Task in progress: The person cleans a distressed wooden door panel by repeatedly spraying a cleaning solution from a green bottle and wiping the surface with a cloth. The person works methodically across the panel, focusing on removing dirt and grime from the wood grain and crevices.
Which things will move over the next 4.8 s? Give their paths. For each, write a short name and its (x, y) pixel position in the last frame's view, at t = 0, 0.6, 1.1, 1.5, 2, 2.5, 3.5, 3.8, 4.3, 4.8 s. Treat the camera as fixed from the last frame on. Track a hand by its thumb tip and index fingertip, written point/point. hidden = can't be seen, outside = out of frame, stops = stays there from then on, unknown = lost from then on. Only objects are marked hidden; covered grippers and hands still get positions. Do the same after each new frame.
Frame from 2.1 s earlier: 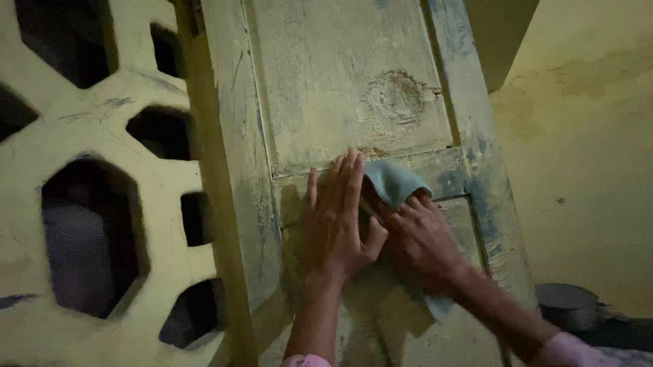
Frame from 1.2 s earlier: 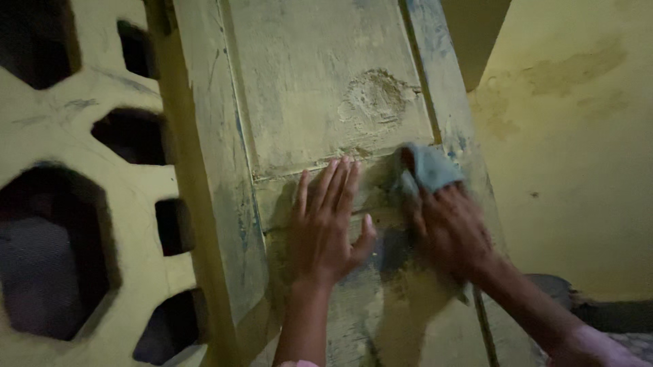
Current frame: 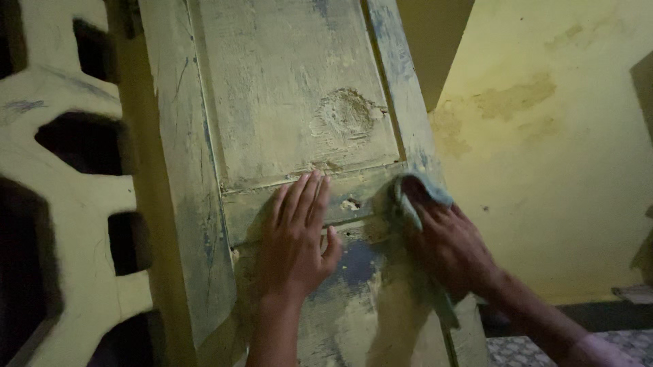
light blue cloth: (420, 204) (440, 236) (431, 176) (440, 222) (447, 227) (396, 206) (445, 267) (395, 267) outside (302, 362)
left hand: (327, 226)/(322, 177) (325, 225)/(319, 179) (325, 228)/(318, 182) (327, 230)/(319, 183) (329, 228)/(321, 181) (333, 230)/(322, 181) (432, 321)/(414, 274) (329, 359)/(298, 306) outside/(218, 329) outside/(232, 352)
right hand: (409, 233)/(409, 188) (419, 263)/(441, 219) (411, 198)/(422, 162) (413, 247)/(427, 204) (430, 249)/(443, 206) (363, 242)/(374, 196) (429, 282)/(432, 233) (371, 309)/(371, 261) outside outside

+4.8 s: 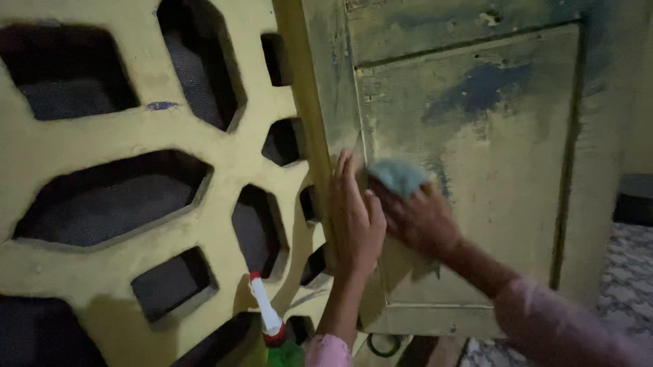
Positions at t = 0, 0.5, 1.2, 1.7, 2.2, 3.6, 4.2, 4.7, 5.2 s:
light blue cloth: (400, 183) (387, 277) (360, 343) (468, 238) (509, 119) (509, 129) (517, 135) (474, 187) (448, 217)
green spray bottle: (279, 342) (279, 342) outside (300, 353) (386, 309) (384, 311) (385, 294) (353, 326) (348, 323)
left hand: (365, 189)/(349, 151) (330, 257)/(313, 227) (259, 333)/(237, 328) (295, 263)/(292, 258) (389, 224)/(386, 230) (384, 222)/(389, 249) (376, 193)/(383, 234) (349, 252)/(347, 249) (371, 262)/(326, 227)
right hand: (384, 218)/(377, 183) (403, 269)/(385, 252) (381, 297)/(352, 300) (507, 187)/(464, 193) (462, 143)/(471, 105) (466, 152)/(471, 115) (470, 159)/(473, 117) (432, 221)/(444, 175) (402, 256)/(414, 208)

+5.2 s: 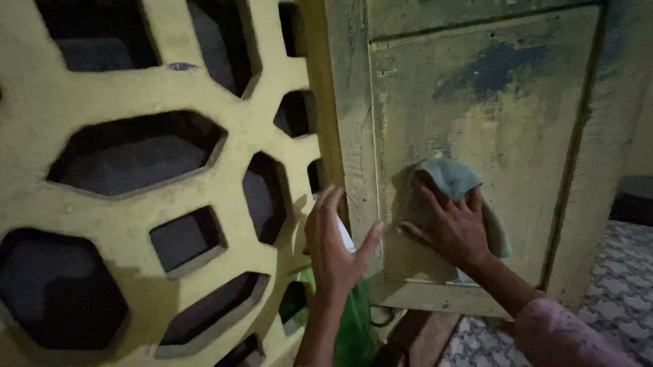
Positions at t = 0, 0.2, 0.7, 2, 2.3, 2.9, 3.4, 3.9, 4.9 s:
light blue cloth: (454, 192) (450, 193) (470, 137) (437, 155) (434, 173) (417, 125) (402, 203) (385, 188) (381, 140)
left hand: (378, 223)/(338, 188) (387, 227)/(368, 188) (378, 199)/(376, 146) (357, 205)/(336, 126) (365, 203)/(337, 121) (354, 143)/(321, 94) (352, 145)/(323, 93) (353, 145)/(335, 142) (397, 122)/(355, 86)
right hand: (405, 227)/(422, 182) (403, 227)/(418, 181) (454, 164)/(445, 133) (405, 171)/(376, 155) (405, 197)/(386, 182) (367, 145)/(354, 115) (373, 211)/(361, 196) (366, 180)/(361, 148) (438, 95)/(459, 32)

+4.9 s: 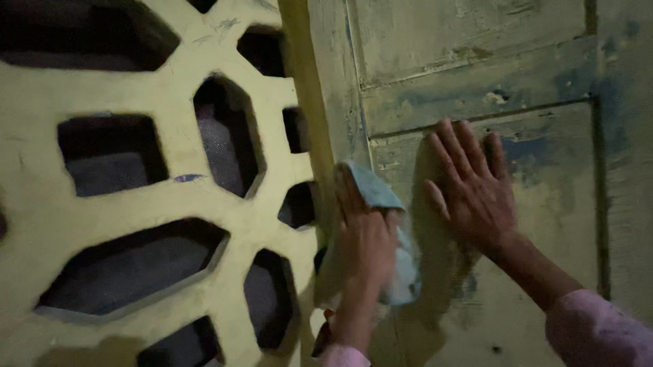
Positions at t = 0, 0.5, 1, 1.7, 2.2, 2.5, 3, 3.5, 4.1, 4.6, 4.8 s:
light blue cloth: (380, 224) (374, 226) (370, 257) (387, 251) (378, 269) (365, 280) (372, 226) (384, 276) (378, 253) (370, 222) (362, 210)
left hand: (393, 206)/(349, 175) (403, 218)/(375, 208) (392, 245)/(364, 219) (394, 247)/(367, 224) (431, 250)/(389, 231) (426, 240)/(390, 217) (413, 201)/(369, 178) (429, 250)/(425, 260) (427, 227)/(393, 213) (412, 192)/(393, 194) (405, 155)/(368, 133)
right hand: (427, 182)/(436, 128) (425, 178)/(436, 125) (424, 178)/(433, 127) (424, 179)/(432, 128) (421, 177)/(429, 128) (419, 183)/(428, 134) (421, 181)/(431, 131) (425, 179)/(433, 130) (429, 176)/(432, 130) (427, 175)/(432, 133) (429, 174)/(430, 139)

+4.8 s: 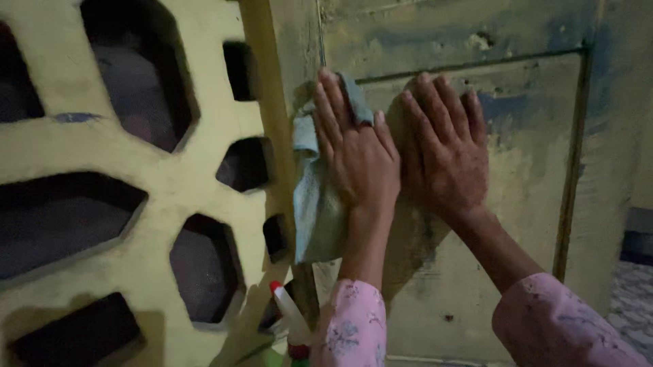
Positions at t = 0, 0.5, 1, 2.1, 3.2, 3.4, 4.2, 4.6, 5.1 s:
light blue cloth: (321, 173) (372, 224) (469, 311) (526, 193) (478, 224) (491, 223) (615, 199) (650, 231) (636, 270)
green spray bottle: (294, 331) (294, 331) (294, 331) (294, 331) outside outside outside outside outside
left hand: (377, 105)/(334, 75) (398, 210)/(376, 189) (397, 214)/(418, 217) (369, 235)/(371, 107) (307, 294)/(274, 275) (314, 291)/(321, 291) (473, 254)/(469, 281) (516, 263)/(512, 280) (554, 291)/(535, 311)
right hand: (404, 131)/(409, 87) (425, 124)/(425, 77) (524, 247)/(487, 262) (456, 225)/(471, 188) (437, 265)/(447, 212) (476, 260)/(471, 210) (579, 230)/(593, 179) (583, 265)/(619, 217) (561, 299)/(606, 261)

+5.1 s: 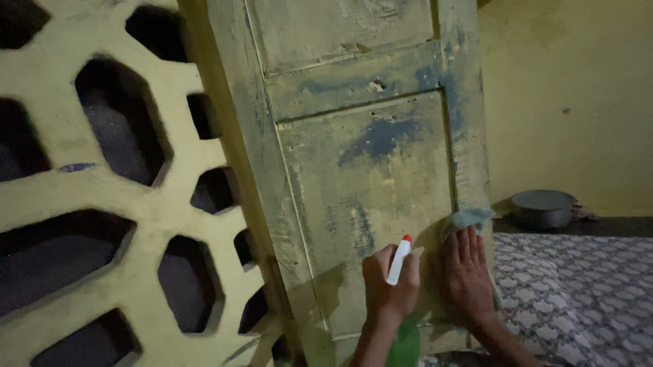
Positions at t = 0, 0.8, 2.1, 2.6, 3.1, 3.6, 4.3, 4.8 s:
light blue cloth: (469, 232) (460, 234) (398, 250) (398, 225) (432, 195) (354, 223) (356, 148) (286, 150)
green spray bottle: (401, 316) (362, 339) (214, 291) stops
left hand: (413, 249)/(408, 264) (366, 259)/(361, 275) (274, 312)/(241, 255) (299, 239)/(290, 195) (302, 232)/(289, 155) (256, 223)/(264, 145) (261, 209)/(252, 144) (252, 207)/(252, 145)
right hand: (435, 259)/(455, 230) (428, 255)/(447, 228) (391, 271)/(389, 241) (369, 246)/(377, 213) (427, 209)/(423, 181) (348, 242)/(330, 213) (344, 160)/(343, 127) (278, 162)/(274, 128)

